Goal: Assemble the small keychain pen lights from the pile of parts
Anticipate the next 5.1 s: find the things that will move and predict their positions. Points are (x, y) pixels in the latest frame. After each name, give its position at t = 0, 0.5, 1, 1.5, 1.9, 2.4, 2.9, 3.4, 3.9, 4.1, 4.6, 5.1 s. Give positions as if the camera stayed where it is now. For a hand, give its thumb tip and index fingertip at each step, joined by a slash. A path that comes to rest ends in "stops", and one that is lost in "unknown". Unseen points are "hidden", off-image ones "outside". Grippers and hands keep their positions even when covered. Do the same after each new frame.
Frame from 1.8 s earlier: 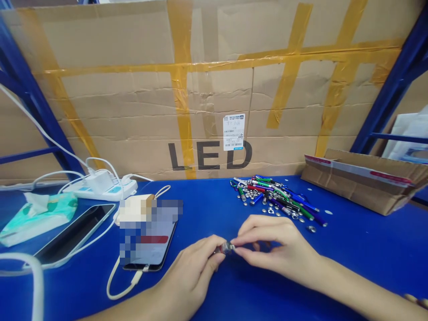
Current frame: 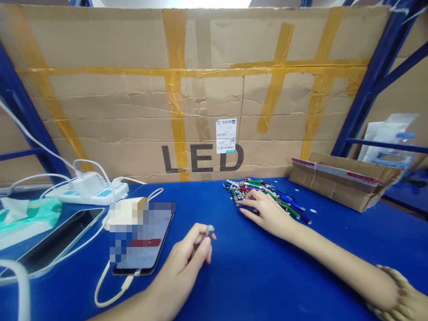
silver pen light body: (206, 234) (206, 241) (208, 244) (212, 246) (213, 246) (213, 246) (208, 246) (207, 244) (199, 231) stops
silver button battery: hidden hidden (241, 212) (221, 238) (222, 239) (220, 241) hidden hidden hidden hidden hidden hidden
left hand: (211, 234)/(213, 249) (214, 239)/(218, 249) (217, 242)/(219, 249) (220, 244)/(222, 257) (217, 246)/(222, 260) (216, 247)/(221, 258) (208, 243)/(215, 255) (218, 245)/(221, 255) (210, 228)/(213, 239) stops
right hand: (242, 208)/(236, 204) (242, 209)/(240, 208) (241, 211)/(244, 211) (228, 238)/(222, 237) (230, 239)/(224, 240) (229, 244)/(220, 248) (233, 251)/(224, 249) (230, 245)/(222, 235) (237, 218)/(236, 197) (239, 214)/(235, 200) (247, 206)/(241, 198) (244, 207)/(242, 204)

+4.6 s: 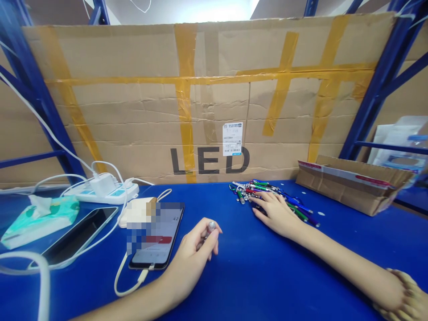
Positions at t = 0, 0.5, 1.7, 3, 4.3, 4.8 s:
silver pen light body: (209, 229) (210, 230) (213, 231) (217, 236) (212, 232) (213, 234)
silver button battery: hidden hidden (242, 221) (226, 233) hidden hidden
left hand: (220, 225)/(223, 236) (222, 227)/(224, 237) (218, 229)/(223, 234) (225, 235)/(227, 248) (221, 229)/(226, 237) (222, 232)/(227, 238)
right hand: (255, 207)/(248, 199) (251, 208)/(249, 206) (242, 221)/(242, 221) (235, 238)/(225, 229) (265, 212)/(265, 213) (251, 212)/(254, 212)

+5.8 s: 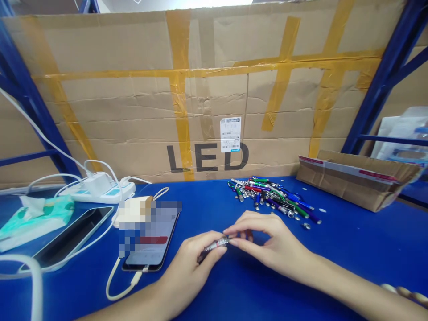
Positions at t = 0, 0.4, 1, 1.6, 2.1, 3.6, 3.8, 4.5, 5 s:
silver pen light body: (213, 246) (217, 249) (224, 262) (217, 248) (206, 230) (207, 237) (208, 236) (194, 231) (196, 236)
silver end cap with loop: (227, 239) (228, 244) (231, 261) (227, 243) (212, 223) (214, 227) (215, 228) (192, 220) (195, 224)
silver carabiner clip: hidden hidden hidden hidden hidden (234, 182) (235, 183) (222, 232) (215, 235)
left hand: (227, 244)/(238, 246) (225, 249)/(236, 256) (222, 262)/(229, 271) (226, 248)/(231, 260) (217, 228)/(216, 239) (216, 234)/(218, 246) (217, 233)/(217, 244) (212, 222)/(204, 238) (214, 229)/(204, 240)
right hand: (231, 239)/(224, 236) (229, 243)/(226, 241) (222, 264)/(241, 285) (225, 232)/(232, 257) (264, 194)/(260, 187) (236, 183)/(238, 179) (236, 182)/(237, 178) (219, 230)/(220, 229) (218, 230)/(209, 227)

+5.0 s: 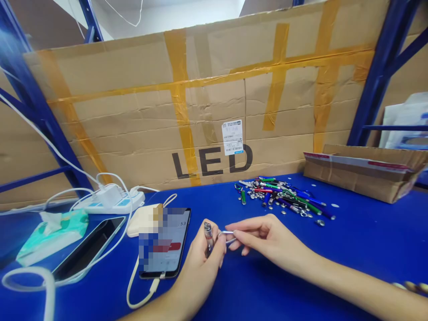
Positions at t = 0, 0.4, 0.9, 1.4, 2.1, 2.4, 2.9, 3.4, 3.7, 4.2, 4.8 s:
silver pen light body: (209, 239) (211, 239) (215, 242) (211, 237) (206, 238) (208, 244) (211, 248) (214, 251) (227, 259) (227, 253) (207, 225)
silver end cap with loop: (207, 227) (210, 228) (216, 232) (210, 227) (204, 225) (207, 231) (210, 237) (217, 237) (232, 251) (229, 247) (211, 220)
silver carabiner clip: (229, 237) (230, 240) (233, 247) (229, 240) (231, 249) (231, 250) (230, 252) (236, 226) (235, 239) (231, 241) (213, 220)
left hand: (226, 231)/(218, 243) (225, 232)/(217, 243) (231, 237)/(224, 251) (229, 231)/(219, 244) (225, 232)/(211, 240) (224, 235)/(213, 245) (224, 238)/(215, 252) (232, 243)/(221, 258) (242, 251)/(236, 273) (241, 253)/(227, 269) (218, 222)/(217, 230)
right hand: (231, 232)/(221, 229) (234, 246)/(225, 239) (237, 254)/(229, 247) (234, 245)/(228, 249) (229, 255)/(226, 262) (232, 258)/(231, 264) (232, 254)/(240, 272) (239, 231)/(238, 242) (241, 244)/(233, 241) (235, 248)/(232, 242) (236, 234)/(225, 223)

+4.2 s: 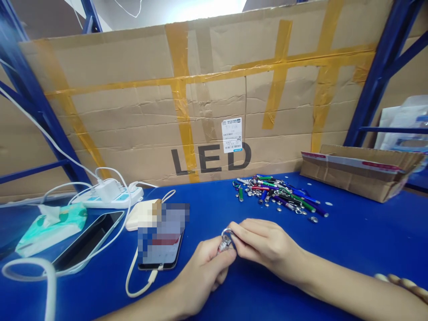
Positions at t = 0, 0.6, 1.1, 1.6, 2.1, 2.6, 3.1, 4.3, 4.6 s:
silver pen light body: (223, 246) (205, 220) (210, 212) (205, 207) stops
silver end cap with loop: (226, 241) (209, 216) (216, 211) (209, 200) stops
silver carabiner clip: (228, 235) (211, 216) (219, 206) (215, 197) stops
green pen light body: (240, 193) (240, 193) (240, 193) (240, 193) (238, 204) (221, 225) (221, 222) (231, 234) (227, 235)
left hand: (238, 246)/(224, 261) (215, 217)/(214, 225) (213, 231)/(215, 216) (223, 231)/(219, 214) (226, 227)/(225, 216) (229, 226)/(228, 220) (226, 220)/(225, 221) (237, 236)/(235, 236) (230, 231)/(231, 239)
right hand: (232, 242)/(228, 236) (233, 228)/(222, 219) (247, 220)/(238, 210) (244, 210)/(238, 199) (248, 205)/(244, 205) (234, 227)/(232, 221) (261, 203)/(259, 196) (253, 205)/(252, 201) (253, 204)/(251, 197)

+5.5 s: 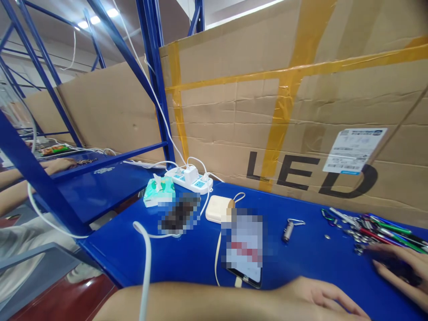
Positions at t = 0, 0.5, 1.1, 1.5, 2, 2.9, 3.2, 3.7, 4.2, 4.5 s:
green pen light body: hidden hidden (346, 320) outside (365, 318) (358, 309) (359, 310) (363, 310) (374, 311) (373, 307)

